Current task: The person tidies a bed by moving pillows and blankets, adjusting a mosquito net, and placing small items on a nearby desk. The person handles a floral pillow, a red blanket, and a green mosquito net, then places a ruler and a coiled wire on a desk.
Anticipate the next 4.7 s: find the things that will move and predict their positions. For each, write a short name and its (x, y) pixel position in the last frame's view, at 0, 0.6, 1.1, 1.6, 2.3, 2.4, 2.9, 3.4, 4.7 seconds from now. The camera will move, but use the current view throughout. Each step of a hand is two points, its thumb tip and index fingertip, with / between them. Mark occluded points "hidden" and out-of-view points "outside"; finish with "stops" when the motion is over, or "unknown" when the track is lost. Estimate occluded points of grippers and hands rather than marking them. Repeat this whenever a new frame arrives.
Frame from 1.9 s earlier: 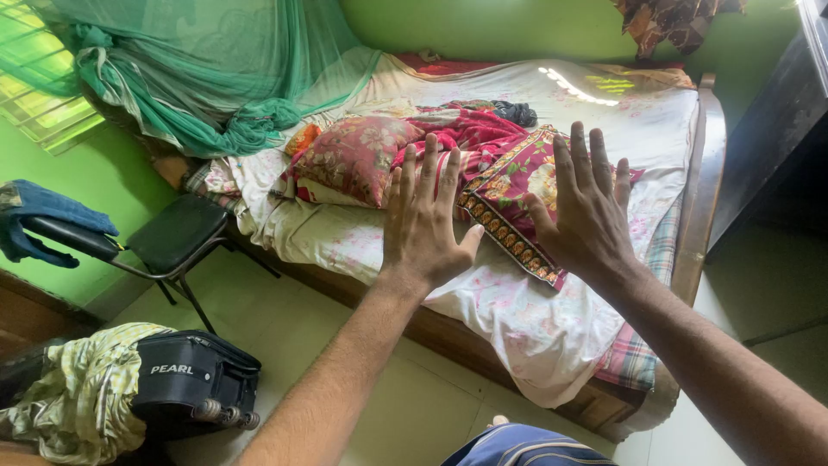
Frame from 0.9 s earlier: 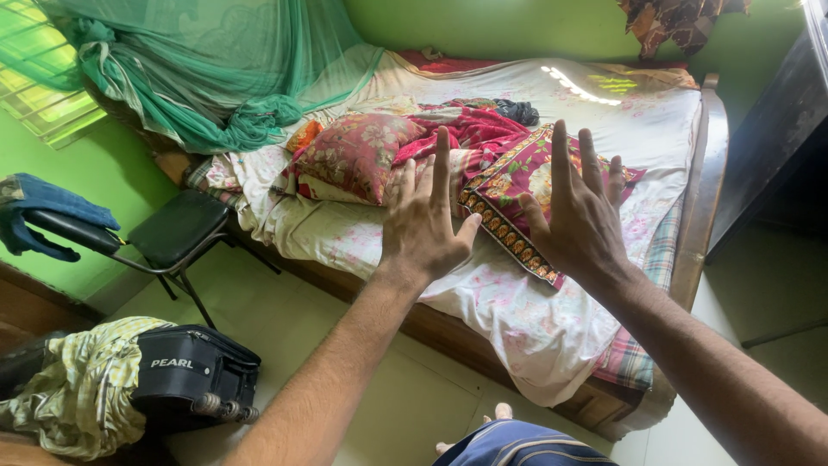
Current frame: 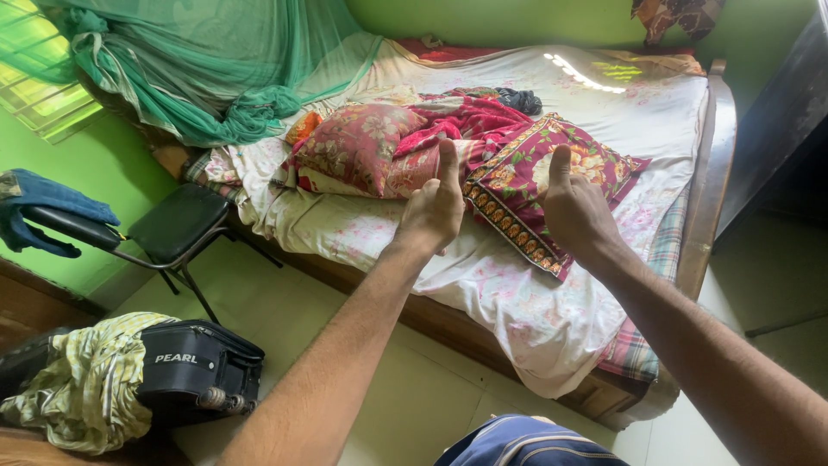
left hand: (438, 145)/(449, 220) (423, 152)/(442, 230) (422, 200)/(388, 138) (298, 192)/(250, 146) (220, 147)/(173, 116) (222, 146)/(176, 118) (184, 139)/(147, 119) (124, 121)/(100, 105) (161, 108)/(159, 114)
right hand: (568, 148)/(556, 218) (552, 147)/(550, 215) (422, 209)/(451, 142) (316, 183)/(333, 133) (226, 117)/(230, 89) (220, 116)/(226, 90) (183, 110)/(193, 93) (136, 100)/(153, 90) (183, 99)/(197, 97)

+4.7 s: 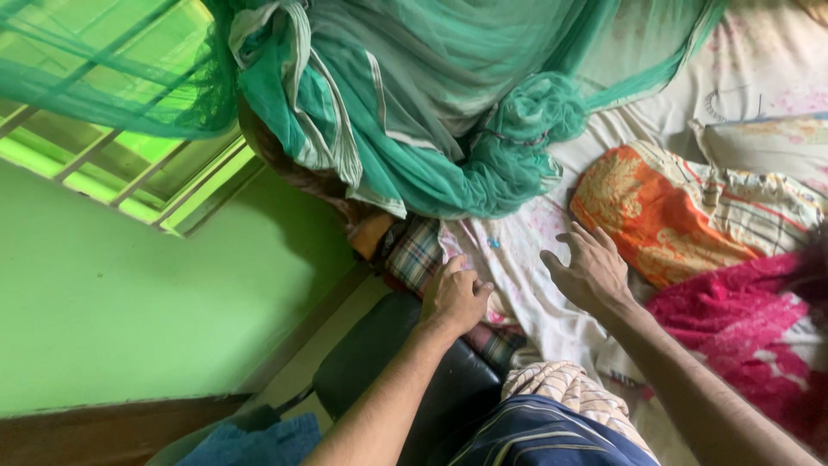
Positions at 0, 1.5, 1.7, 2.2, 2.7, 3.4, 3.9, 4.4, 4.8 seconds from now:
small blue and yellow toy: (494, 242) (494, 242) (497, 241) (504, 244) (531, 168) (613, 198) outside hidden hidden
left hand: (491, 288)/(475, 294) (502, 268)/(500, 255) (498, 250)/(497, 246) (500, 246)/(493, 240) (532, 174)/(530, 169) (604, 203)/(611, 199) outside unknown
right hand: (542, 257)/(561, 236) (543, 243)/(545, 238) (545, 245)/(547, 240) (553, 240)/(555, 235) (546, 155)/(541, 145) (626, 220)/(620, 190) outside unknown

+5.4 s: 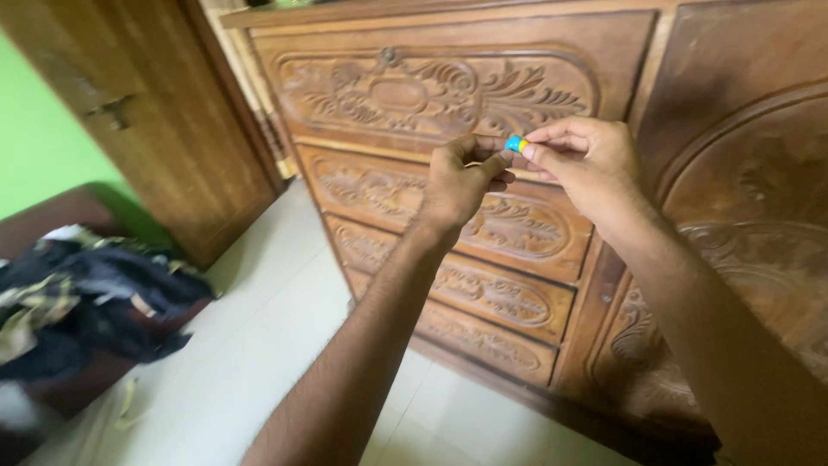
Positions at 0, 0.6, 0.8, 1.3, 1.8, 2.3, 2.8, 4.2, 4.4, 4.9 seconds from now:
small blue and yellow toy: (516, 144) outside outside outside outside outside hidden hidden hidden hidden
left hand: (506, 154)/(509, 150) (576, 6)/(574, 2) outside outside outside (589, 110)/(591, 63) (696, 332)/(744, 255) unknown
right hand: (530, 149)/(529, 139) (613, 9)/outside outside outside outside (616, 94)/(650, 61) (724, 368)/(809, 381) unknown

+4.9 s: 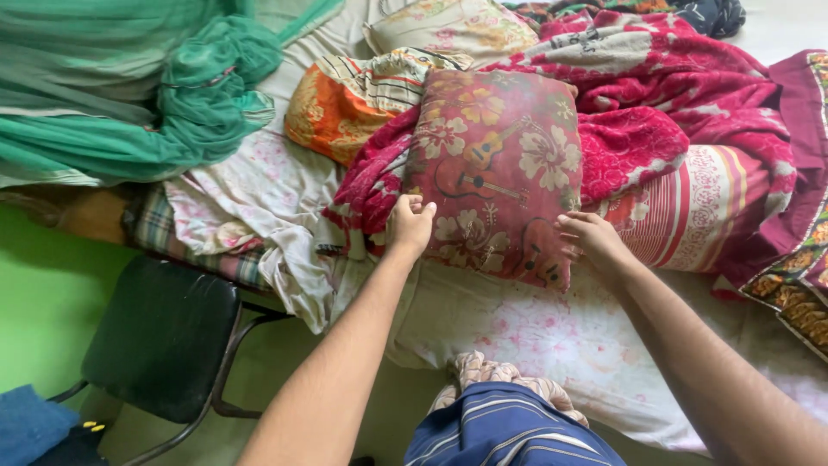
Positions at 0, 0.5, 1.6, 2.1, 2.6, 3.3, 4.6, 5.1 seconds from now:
faded red cushion with guitar and flower print: (494, 171) (494, 164) (495, 174) (494, 186) (513, 199) (422, 317) (115, 300) (119, 319)
left hand: (432, 205)/(418, 200) (431, 181)/(406, 166) (444, 160)/(453, 169) (416, 150)/(437, 170) (438, 153)/(451, 163) (328, 321)/(347, 304) outside/(17, 358) (97, 398)/(119, 405)
right hand: (563, 218)/(563, 214) (551, 210)/(578, 206) (583, 245)/(572, 293) (551, 244)/(540, 249) (578, 242)/(579, 243) (529, 382)/(518, 364) (92, 311)/(99, 307) (142, 325)/(155, 324)

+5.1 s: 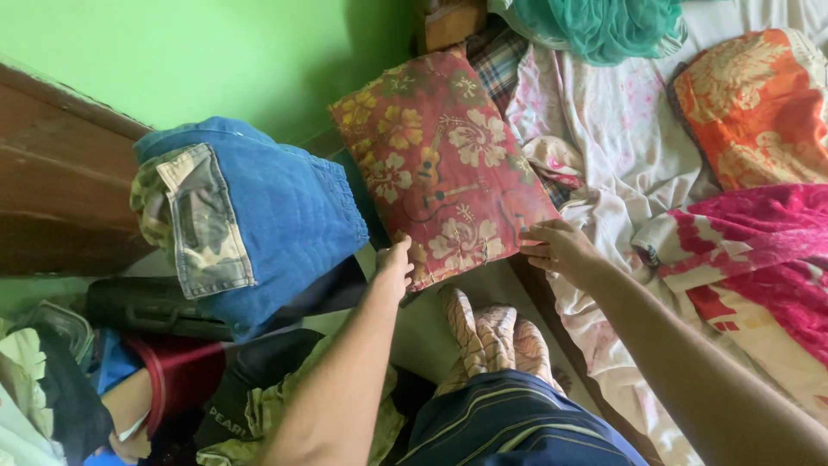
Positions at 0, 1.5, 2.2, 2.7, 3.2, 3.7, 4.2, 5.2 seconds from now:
faded red cushion with guitar and flower print: (440, 166) (455, 142) stops
left hand: (406, 236)/(401, 247) (330, 237)/(320, 256) (770, 401)/(740, 399) outside outside outside outside outside
right hand: (535, 228)/(531, 230) (602, 245)/(589, 243) outside outside outside outside outside outside

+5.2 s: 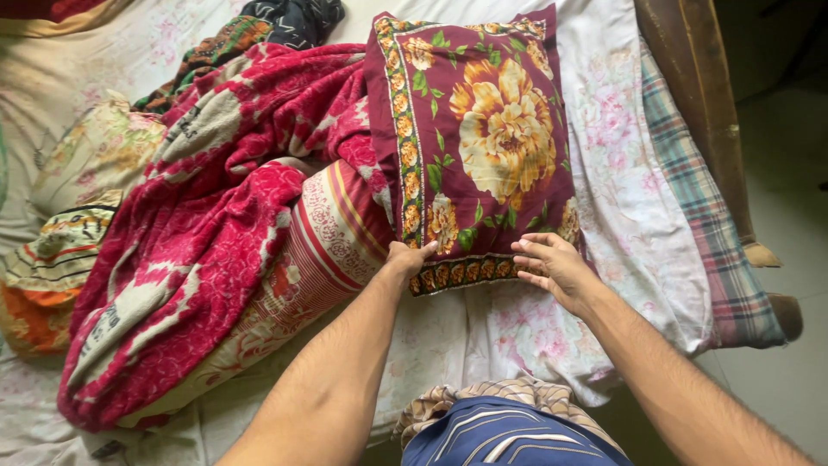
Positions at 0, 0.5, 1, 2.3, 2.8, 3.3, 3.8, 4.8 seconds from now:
maroon pillow with large yellow flower: (479, 145) (477, 150) (477, 228) (461, 266) (466, 262) (468, 262) (464, 270) (379, 385)
left hand: (436, 245)/(402, 246) (439, 229)/(441, 224) (446, 339)/(452, 321) (405, 269)/(355, 254) (426, 274)/(376, 265) (417, 264)/(406, 263) (410, 270)/(411, 279) outside
right hand: (526, 242)/(524, 238) (530, 226)/(527, 220) (522, 274)/(518, 267) (519, 283)/(537, 266) (518, 273)/(528, 270) (511, 278)/(515, 269) (531, 273)/(533, 284) (446, 416)/(439, 379)

